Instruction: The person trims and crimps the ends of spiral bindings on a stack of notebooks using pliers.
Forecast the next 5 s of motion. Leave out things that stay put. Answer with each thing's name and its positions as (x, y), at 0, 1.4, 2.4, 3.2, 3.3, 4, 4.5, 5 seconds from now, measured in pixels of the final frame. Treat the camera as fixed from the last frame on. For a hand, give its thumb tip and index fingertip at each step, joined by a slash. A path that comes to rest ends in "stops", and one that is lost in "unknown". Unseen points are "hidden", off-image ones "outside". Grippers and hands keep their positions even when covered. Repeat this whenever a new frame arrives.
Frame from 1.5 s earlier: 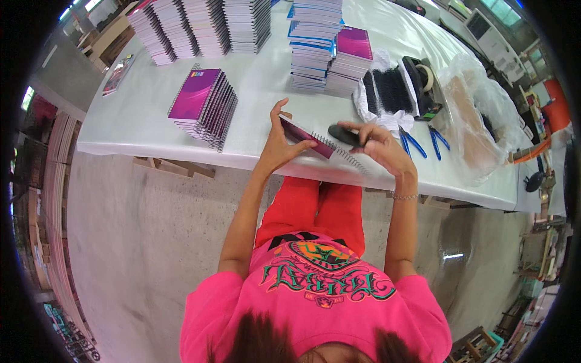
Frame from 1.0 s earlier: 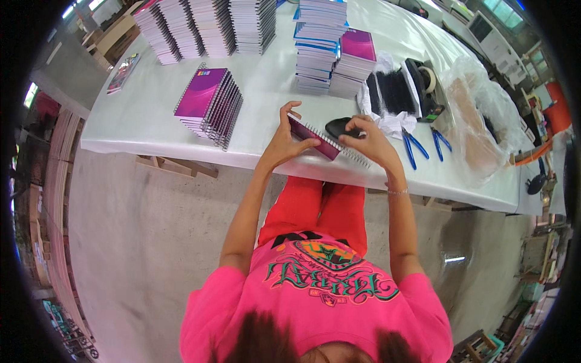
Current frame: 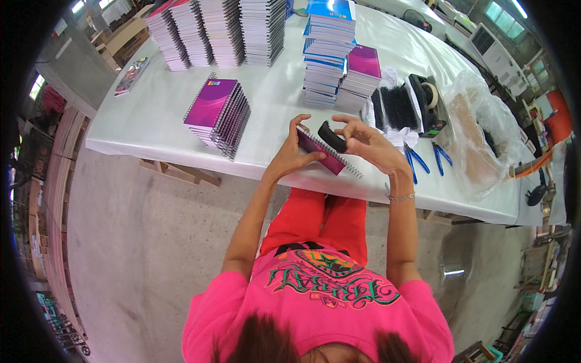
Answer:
purple notebook: (322, 152) (335, 147) (327, 148) (212, 100) (213, 99) (213, 100) (208, 100) (208, 100)
purple notebook: (364, 61) (364, 61) (364, 61) (364, 61) (364, 61) (364, 61) (360, 59) (382, 69)
black rubber pad: (331, 137) (349, 133) stops
blue-handled pliers: (414, 161) (333, 165) (330, 177) (400, 159) (401, 156) (399, 161) stops
black spiral coil: (330, 152) (334, 139) (325, 136) hidden hidden hidden hidden hidden
left hand: (326, 156)/(306, 113) (315, 146)/(316, 139) (306, 149)/(309, 138) (189, 106)/(188, 109) (190, 108)/(189, 110) (233, 120)/(198, 93) (228, 116)/(192, 92) (306, 118)/(295, 93)
right hand: (345, 142)/(344, 141) (326, 181)/(344, 156) (333, 177)/(326, 171) (397, 162)/(407, 150) (400, 159)/(411, 147) (387, 72)/(388, 67) (372, 59)/(382, 63) (387, 79)/(390, 74)

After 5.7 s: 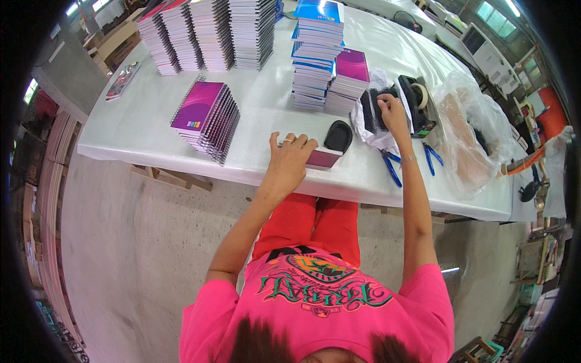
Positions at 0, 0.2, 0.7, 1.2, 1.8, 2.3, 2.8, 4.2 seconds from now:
purple notebook: (318, 157) (315, 160) (313, 160) (315, 161) (314, 159) (314, 160) (313, 160) (302, 159)
black spiral coil: hidden hidden hidden (356, 158) (351, 163) (354, 165) (347, 159) (343, 183)
left hand: (298, 158)/(313, 144) (302, 160)/(307, 148) (335, 164)/(312, 149) (334, 165)/(318, 152) (332, 164)/(319, 151) (332, 164)/(319, 151) (330, 161)/(317, 150) (309, 165)/(288, 138)
right hand: (373, 100)/(373, 98) (365, 104)/(370, 94) (389, 99)/(385, 87) (351, 162)/(348, 150) (349, 164)/(344, 159) (349, 168)/(347, 159) (350, 157)/(349, 157) (338, 163)/(341, 147)

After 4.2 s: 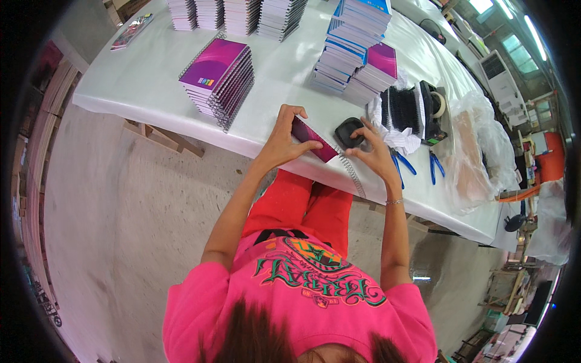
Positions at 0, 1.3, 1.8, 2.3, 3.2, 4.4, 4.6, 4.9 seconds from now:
purple notebook: (314, 140) (316, 143) (319, 141) (318, 143) (317, 142) (332, 136) stops
black rubber pad: (350, 132) (351, 137) (342, 140) (335, 137) (324, 124) (344, 118) stops
blue-handled pliers: (400, 162) (400, 162) (400, 162) (400, 162) (400, 162) (341, 158) (321, 154) (318, 154)
black spiral coil: (351, 172) (347, 163) (344, 159) (335, 152) (326, 142) (333, 127) stops
left hand: (320, 147)/(303, 115) (323, 152)/(302, 94) (323, 150)/(305, 95) (322, 151)/(307, 96) (320, 150)/(310, 100) (312, 134)/(311, 125) (312, 132)/(314, 120) (306, 134)/(314, 123)
right hand: (347, 151)/(353, 136) (358, 149)/(355, 144) (353, 146)/(351, 142) (347, 144)/(343, 138) (332, 136)/(328, 128) (332, 170)/(351, 151) (310, 168)/(329, 146) (310, 166)/(328, 145)

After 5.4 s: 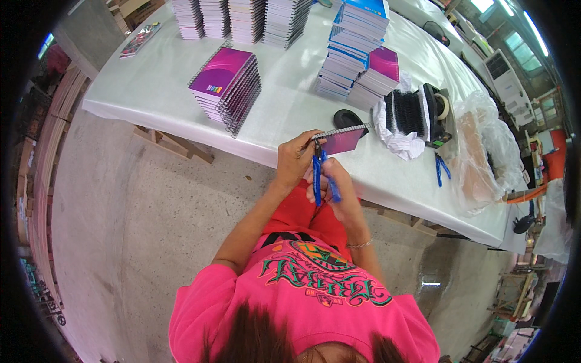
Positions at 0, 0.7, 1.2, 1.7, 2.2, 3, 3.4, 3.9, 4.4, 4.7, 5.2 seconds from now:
purple notebook: (340, 141) (334, 146) (309, 127) (216, 44) (207, 61) (226, 74) (222, 68) stops
purple notebook: (384, 63) (384, 63) (384, 63) (384, 63) (384, 63) (384, 63) (385, 61) (388, 112) (335, 138) (328, 142) (328, 142)
blue-handled pliers: (322, 172) (394, 164) (394, 165) (389, 160) (391, 157) stops
black spiral coil: (340, 131) (353, 165) (317, 143) (212, 24) hidden hidden hidden hidden hidden hidden hidden
left hand: (315, 141)/(321, 130) (308, 174)/(319, 176) (269, 151)/(276, 143) (186, 35)/(191, 36) (234, 31)/(245, 36) (255, 51)/(264, 59) (271, 47)/(281, 43) (352, 115)/(373, 96) (311, 132)/(319, 128) (303, 138)/(317, 129) (324, 144)/(327, 130)
right hand: (331, 162)/(319, 162) (388, 169)/(399, 158) (388, 168)/(400, 157) (386, 167)/(395, 153) (389, 164)/(398, 152) (410, 109)/(409, 108) (391, 67)/(389, 74) (387, 123)/(389, 114) (384, 103)/(394, 97) (380, 110)/(392, 95) (393, 108)/(403, 97)

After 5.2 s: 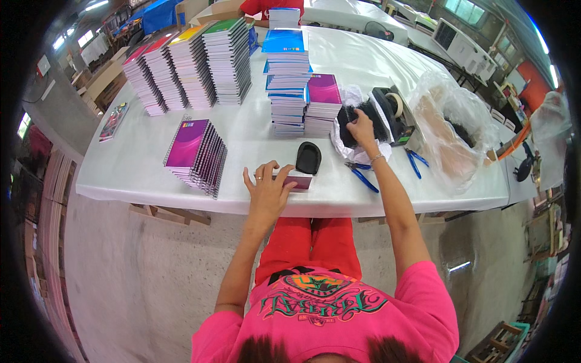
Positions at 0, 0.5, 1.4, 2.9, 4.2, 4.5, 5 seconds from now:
black spiral coil: hidden hidden (376, 107) (327, 175) (321, 173) (321, 167) (331, 185)
left hand: (294, 182)/(293, 168) (309, 185)/(297, 173) (317, 180)/(296, 171) (312, 178)/(295, 169) (306, 176)/(294, 166) (290, 172)/(283, 159) (287, 181)/(266, 165)
right hand: (353, 124)/(359, 109) (361, 123)/(366, 112) (371, 106)/(366, 100) (324, 177)/(319, 172) (317, 173)/(319, 170) (314, 168)/(316, 165) (320, 172)/(316, 160)

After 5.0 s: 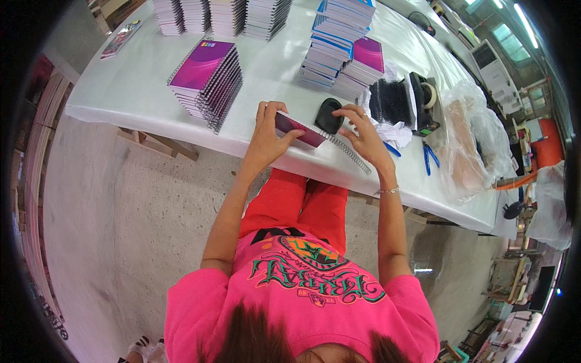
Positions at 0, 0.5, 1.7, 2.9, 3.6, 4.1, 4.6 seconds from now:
purple notebook: (300, 130) (300, 133) (311, 134) (315, 134) (315, 135) (319, 129) (322, 131)
black rubber pad: (329, 116) (341, 135) (339, 124) (330, 109) (324, 114) (323, 108) (323, 108)
black spiral coil: (348, 152) (340, 157) (339, 148) (330, 137) (325, 132) (324, 119) (328, 120)
left hand: (301, 133)/(283, 109) (306, 138)/(288, 109) (314, 139)/(296, 95) (315, 137)/(306, 98) (306, 122)/(308, 97) (305, 124)/(301, 113) (308, 126)/(308, 116)
right hand: (337, 134)/(337, 121) (364, 135)/(358, 137) (338, 133)/(345, 128) (337, 116)/(337, 124) (335, 104)/(324, 117) (369, 134)/(380, 125) (378, 160)/(394, 148)

